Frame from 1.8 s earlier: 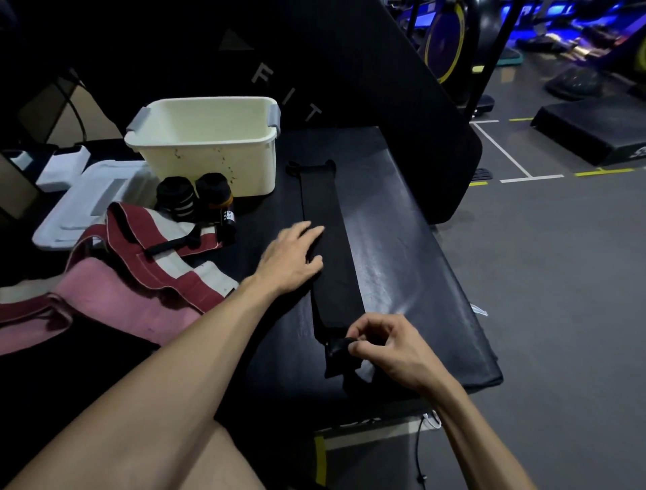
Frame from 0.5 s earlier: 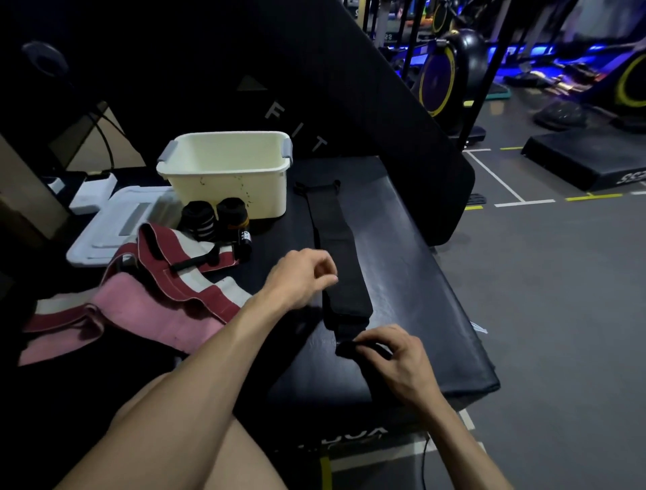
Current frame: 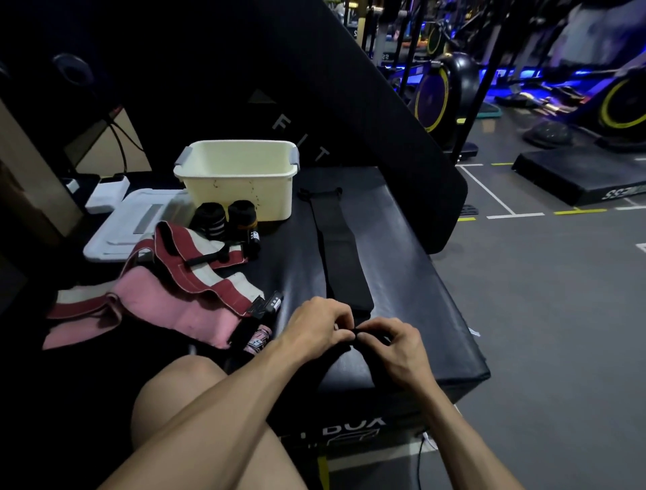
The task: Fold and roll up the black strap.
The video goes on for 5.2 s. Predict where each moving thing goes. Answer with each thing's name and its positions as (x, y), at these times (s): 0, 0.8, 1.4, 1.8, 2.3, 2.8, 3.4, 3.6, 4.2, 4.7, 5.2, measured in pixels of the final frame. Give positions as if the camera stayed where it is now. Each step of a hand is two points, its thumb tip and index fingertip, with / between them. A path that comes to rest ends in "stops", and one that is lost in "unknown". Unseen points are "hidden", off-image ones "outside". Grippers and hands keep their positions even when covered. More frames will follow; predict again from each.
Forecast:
left hand: (354, 335)/(348, 328) (350, 335)/(348, 332) (350, 345)/(347, 343) (348, 343)/(345, 339) (351, 340)/(348, 336) (352, 336)/(343, 339) (352, 334)/(345, 325) (350, 327)/(343, 324) (353, 330)/(329, 337) (348, 328)/(340, 322) (352, 326)/(341, 339)
right hand: (358, 338)/(355, 333) (357, 338)/(356, 331) (354, 343)/(361, 351) (352, 344)/(362, 349) (353, 345)/(360, 346) (348, 335)/(373, 344) (351, 335)/(374, 338) (353, 335)/(369, 338) (354, 334)/(371, 338) (354, 330)/(370, 332) (354, 339)/(353, 331)

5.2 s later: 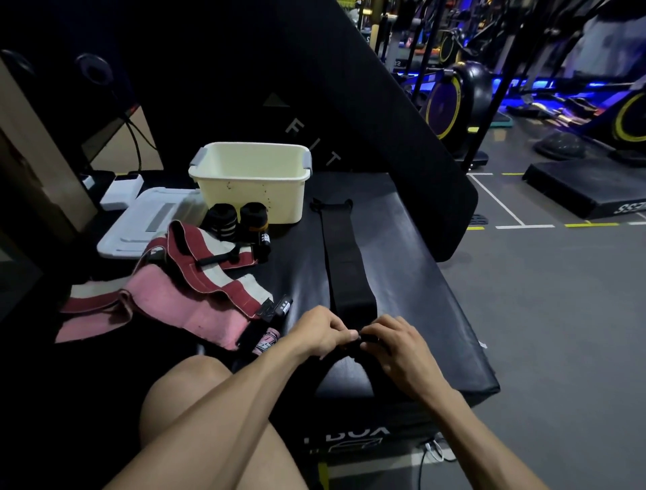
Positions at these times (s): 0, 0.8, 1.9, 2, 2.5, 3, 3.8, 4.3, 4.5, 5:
black strap: (347, 270) (349, 272) (347, 274) (347, 273) (346, 270) (348, 270) (348, 285) stops
left hand: (361, 333)/(350, 345) (336, 294)/(333, 306) (343, 296)/(359, 271) (347, 285)/(359, 265) (343, 267)/(355, 254) (354, 261)/(360, 245) (359, 297)/(357, 269) stops
right hand: (362, 347)/(361, 338) (363, 345)/(353, 336) (358, 337)/(351, 332) (358, 335)/(351, 331) (361, 328)/(353, 329) (360, 331)/(353, 329) (353, 347)/(346, 352) (350, 340)/(350, 351) (350, 336)/(350, 330) (337, 341)/(352, 343)

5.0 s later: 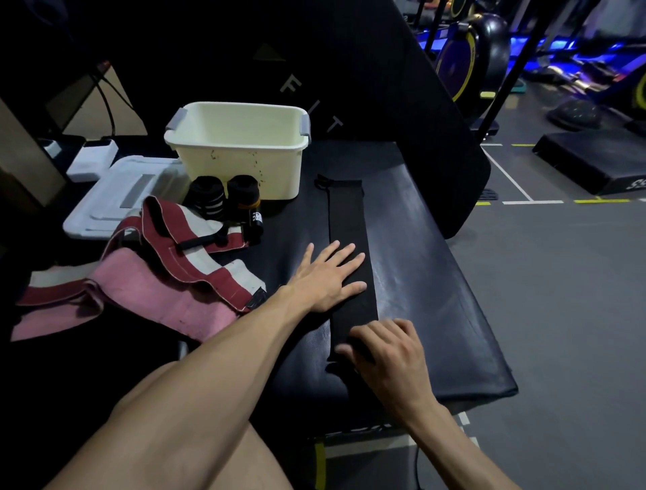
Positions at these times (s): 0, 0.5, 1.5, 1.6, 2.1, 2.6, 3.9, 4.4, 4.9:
left hand: (362, 281)/(361, 252) (369, 282)/(365, 272) (352, 279)/(368, 268) (352, 277)/(367, 266) (358, 269)/(364, 254) (362, 273)/(361, 251) (352, 276)/(370, 266) (353, 266)/(367, 249) (354, 257)/(361, 235)
right hand: (339, 340)/(356, 341) (347, 340)/(355, 335) (352, 320)/(355, 321) (349, 317)/(353, 320) (350, 347)/(350, 319) (356, 325)/(349, 302) (346, 332)/(342, 328) (353, 315)/(348, 313) (331, 343)/(347, 317)

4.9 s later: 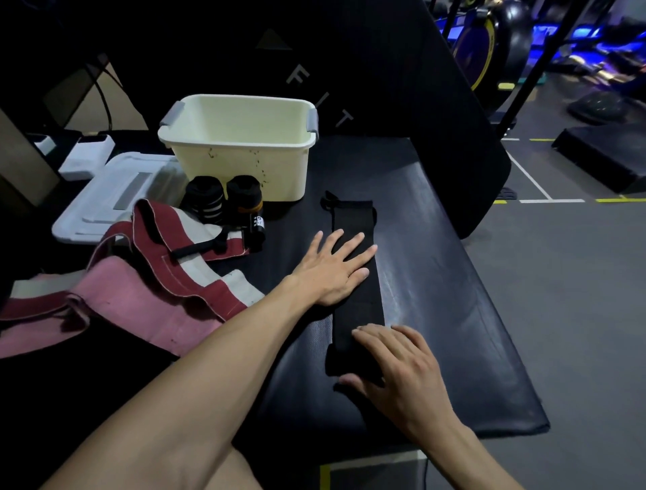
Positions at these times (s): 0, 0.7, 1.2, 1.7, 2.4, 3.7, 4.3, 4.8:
black strap: (356, 291) (358, 294) (355, 275) (354, 269) (355, 276) (349, 249) (346, 239) (349, 252)
left hand: (365, 267)/(373, 242) (370, 273)/(367, 250) (364, 288)/(365, 250) (359, 277)/(364, 266) (358, 278)/(365, 260) (349, 264)/(349, 251) (332, 265)/(347, 248) (334, 264)/(345, 247)
right hand: (339, 368)/(357, 338) (353, 359)/(359, 347) (350, 319)/(348, 310) (345, 306)/(353, 297) (342, 334)/(361, 308) (346, 273)/(357, 277) (350, 253)/(361, 258) (356, 295)/(356, 260)

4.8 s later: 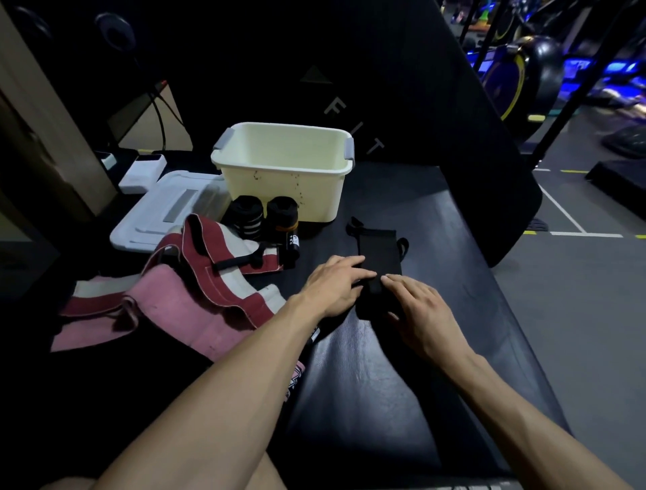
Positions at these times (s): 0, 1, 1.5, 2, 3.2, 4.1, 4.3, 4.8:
black strap: (380, 275) (387, 281) (389, 282) (399, 294) outside outside outside outside
left hand: (364, 286)/(375, 269) (373, 304)/(372, 297) (378, 290)/(372, 288) (387, 304)/(385, 289) outside outside outside outside
right hand: (385, 318)/(387, 283) (384, 281)/(387, 272) (386, 320)/(392, 279) (394, 314)/(405, 283) outside outside outside outside

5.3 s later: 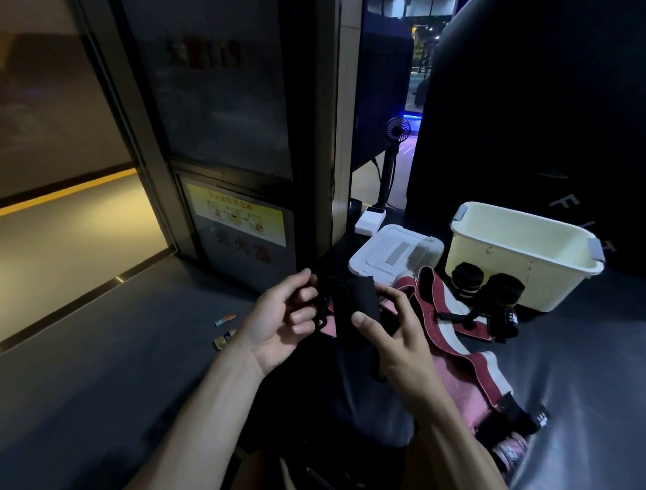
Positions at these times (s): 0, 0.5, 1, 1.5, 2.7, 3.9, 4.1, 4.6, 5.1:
black strap: (354, 306) (355, 314) (365, 325) (347, 347) (355, 307) (332, 316) (334, 322) (324, 319) (327, 326)
left hand: (314, 272)/(311, 287) (336, 280)/(346, 285) (354, 299)/(355, 300) (347, 320)/(338, 331) (354, 303)/(353, 304) (317, 318)/(324, 286) (322, 320)/(332, 292) (318, 310)/(334, 290) (341, 319)/(347, 302)
right hand: (352, 316)/(366, 290) (363, 307)/(343, 289) (377, 303)/(352, 306) (344, 327)/(339, 344) (366, 303)/(369, 289) (399, 291)/(395, 299) (398, 290)/(391, 300) (358, 326)/(349, 295) (336, 331)/(348, 325)

